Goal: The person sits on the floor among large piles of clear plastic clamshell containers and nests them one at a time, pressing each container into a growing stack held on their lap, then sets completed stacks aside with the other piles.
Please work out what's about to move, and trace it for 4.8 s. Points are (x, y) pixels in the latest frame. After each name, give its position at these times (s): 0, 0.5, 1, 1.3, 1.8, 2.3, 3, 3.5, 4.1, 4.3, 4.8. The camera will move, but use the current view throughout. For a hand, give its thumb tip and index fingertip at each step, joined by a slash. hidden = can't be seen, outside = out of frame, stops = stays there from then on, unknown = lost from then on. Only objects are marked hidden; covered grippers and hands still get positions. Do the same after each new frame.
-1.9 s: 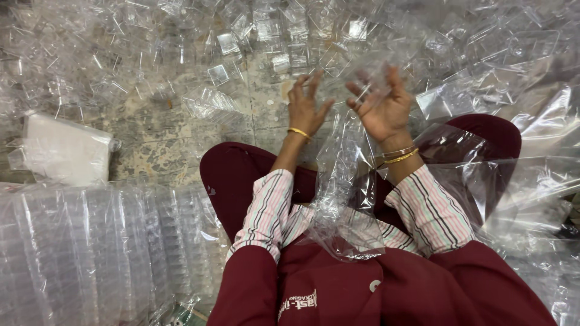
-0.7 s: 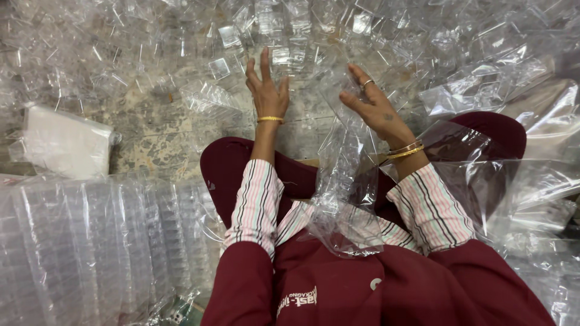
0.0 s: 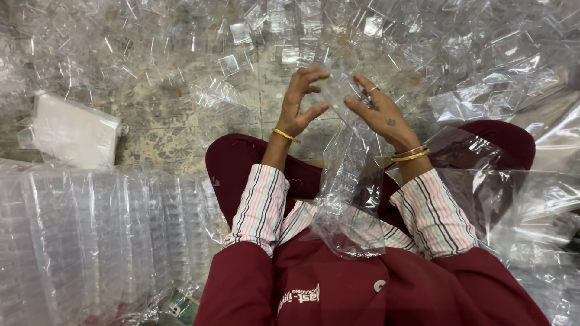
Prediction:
long stack of clear containers: (337, 89) (349, 82) (340, 81) (328, 98) (330, 103) (326, 101) (325, 102) (337, 92) (340, 86) (354, 89) (331, 103)
small clear plastic container: (229, 65) (232, 68) (256, 76) (256, 76) (256, 76) (256, 76) (256, 76) (256, 76) (256, 74) (255, 72) (306, 81)
left hand: (320, 101)/(320, 74) (260, 74)/(230, 44) (301, 68)/(303, 63) (307, 79)/(308, 75) (298, 79)/(298, 74) (301, 80)/(303, 78) (298, 86)/(299, 82) (314, 88)/(312, 71) (283, 82)/(261, 57) (273, 92)/(257, 63) (308, 79)/(300, 63)
right hand: (348, 101)/(357, 79) (362, 91)/(356, 79) (349, 95)/(355, 75) (334, 112)/(339, 87) (336, 107)/(340, 83) (333, 117)/(337, 92) (331, 113)/(331, 93) (340, 114)/(352, 78) (347, 103)/(360, 75) (363, 91)/(361, 70) (336, 111)/(344, 92)

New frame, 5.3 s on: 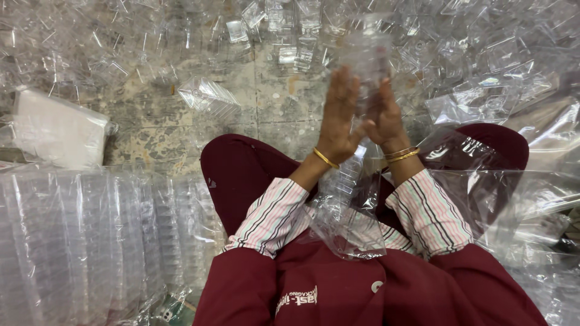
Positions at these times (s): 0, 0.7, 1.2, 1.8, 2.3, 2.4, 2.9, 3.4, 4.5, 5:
long stack of clear containers: (366, 68) (350, 64) (360, 75) (356, 79) (374, 62) (380, 66) (402, 48) (380, 63) (393, 53) (365, 62)
left hand: (370, 120)/(351, 76) (349, 106)/(338, 93) (266, 79)/(241, 78) (219, 80)/(173, 100) (351, 111)/(311, 69) (369, 125)/(329, 77) (325, 138)/(365, 95) (336, 139)/(358, 109) (351, 118)/(334, 102) (325, 112)/(321, 107)
right hand: (387, 83)/(375, 61) (363, 89)/(372, 59) (390, 76)/(365, 59) (387, 74)/(344, 79) (405, 74)/(378, 55) (406, 77)/(392, 51) (429, 70)/(399, 48) (407, 74)/(372, 60) (417, 73)/(414, 44) (384, 88)/(391, 59)

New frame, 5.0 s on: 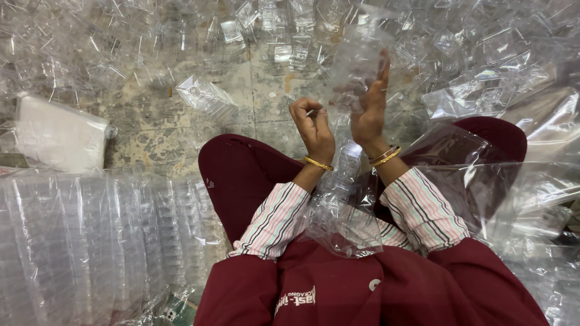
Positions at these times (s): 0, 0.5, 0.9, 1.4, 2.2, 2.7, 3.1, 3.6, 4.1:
long stack of clear containers: (361, 59) (374, 60) (369, 59) (367, 58) (324, 76) (257, 110) (241, 141) (309, 163) (287, 195)
short stack of clear containers: (206, 96) (206, 96) (206, 96) (202, 96) (203, 62) (200, 93) hidden hidden hidden
left hand: (322, 110)/(318, 105) (334, 115)/(325, 98) (328, 104)/(327, 106) (215, 83)/(173, 113) (217, 68)/(194, 58) (240, 116)/(177, 55) (174, 171)/(122, 124) (304, 184)/(275, 148) (254, 200)/(234, 175)
right hand: (380, 85)/(387, 55) (391, 82)/(404, 55) (393, 77)/(398, 50) (390, 75)/(392, 47) (341, 97)/(348, 68) (309, 141)/(303, 122) (317, 143)/(303, 139) (333, 217)/(297, 233) (329, 218)/(357, 208)

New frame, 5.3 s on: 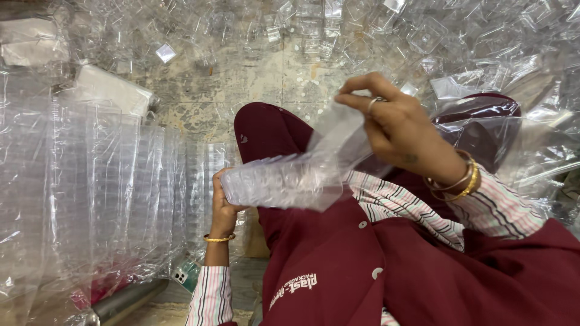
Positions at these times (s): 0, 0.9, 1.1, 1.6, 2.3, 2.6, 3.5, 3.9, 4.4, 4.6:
long stack of clear containers: (281, 183) (319, 136) (321, 132) hidden hidden hidden hidden hidden hidden hidden
clear plastic bag of stacked containers: (304, 177) (320, 136) (319, 136) (348, 135) (352, 125) stops
stack of nested clear containers: hidden hidden hidden hidden hidden hidden (376, 86) (344, 99) (355, 76) (406, 56)
left hand: (247, 203)/(233, 170) (256, 173)/(246, 157) (272, 178)/(275, 171) (284, 183)/(286, 185) (248, 122)/(231, 101) (282, 102)/(275, 79) (312, 104)/(306, 75) (327, 107)/(324, 81) (345, 108)/(340, 91) (347, 89)/(341, 68)
right hand: (371, 115)/(338, 101) (251, 184)/(214, 165) (253, 164)/(222, 149) (280, 157)/(277, 137) (401, 107)/(402, 90) (406, 108)/(402, 88) (363, 93)/(369, 81) (350, 98)/(345, 83) (378, 82)/(361, 59) (432, 64)/(414, 40)

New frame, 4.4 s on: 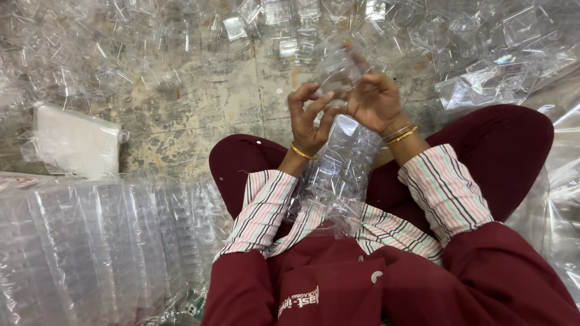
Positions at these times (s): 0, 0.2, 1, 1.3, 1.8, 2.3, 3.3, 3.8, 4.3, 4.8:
stack of nested clear containers: (343, 68) (403, 37) (375, 47) (365, 54) (373, 58) (367, 62) (374, 54) (373, 55) (328, 84) (331, 76)
small clear plastic container: (288, 47) (288, 47) (288, 47) (288, 47) (288, 47) (288, 47) (288, 47) (290, 62) (292, 57) (313, 61)
left hand: (335, 106)/(327, 89) (337, 78)/(326, 54) (336, 83)/(335, 81) (349, 88)/(348, 78) (340, 85)/(334, 68) (326, 81)/(323, 78) (335, 93)/(337, 86) (291, 38)/(267, 28) (306, 68)/(270, 31) (309, 90)/(298, 45)
right hand: (371, 74)/(348, 45) (437, 45)/(413, 13) (388, 59)/(392, 31) (375, 69)/(384, 37) (382, 61)/(379, 39) (375, 63)/(374, 46) (394, 53)/(386, 36) (383, 59)/(388, 27) (333, 95)/(342, 54) (344, 92)/(348, 46)

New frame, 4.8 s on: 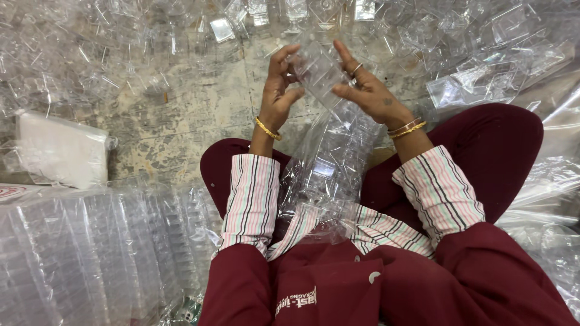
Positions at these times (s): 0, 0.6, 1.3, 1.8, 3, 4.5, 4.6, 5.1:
stack of nested clear containers: (322, 76) (320, 66) (310, 83) (315, 76) (192, 77) (189, 81) stops
small clear plastic container: hidden hidden hidden hidden (340, 56) (313, 78) (317, 75) (306, 84)
left hand: (300, 90)/(288, 45) (290, 72)/(269, 32) (271, 66)/(255, 34) (307, 81)/(271, 48) (210, 63)/(178, 87) (321, 88)/(297, 61) (330, 94)/(304, 62) (294, 81)/(289, 67)
right hand: (335, 91)/(338, 45) (338, 77)/(339, 47) (324, 90)/(320, 68) (330, 85)/(336, 47) (334, 79)/(341, 69) (327, 111)/(332, 64) (329, 110)/(339, 59) (334, 89)/(335, 74)

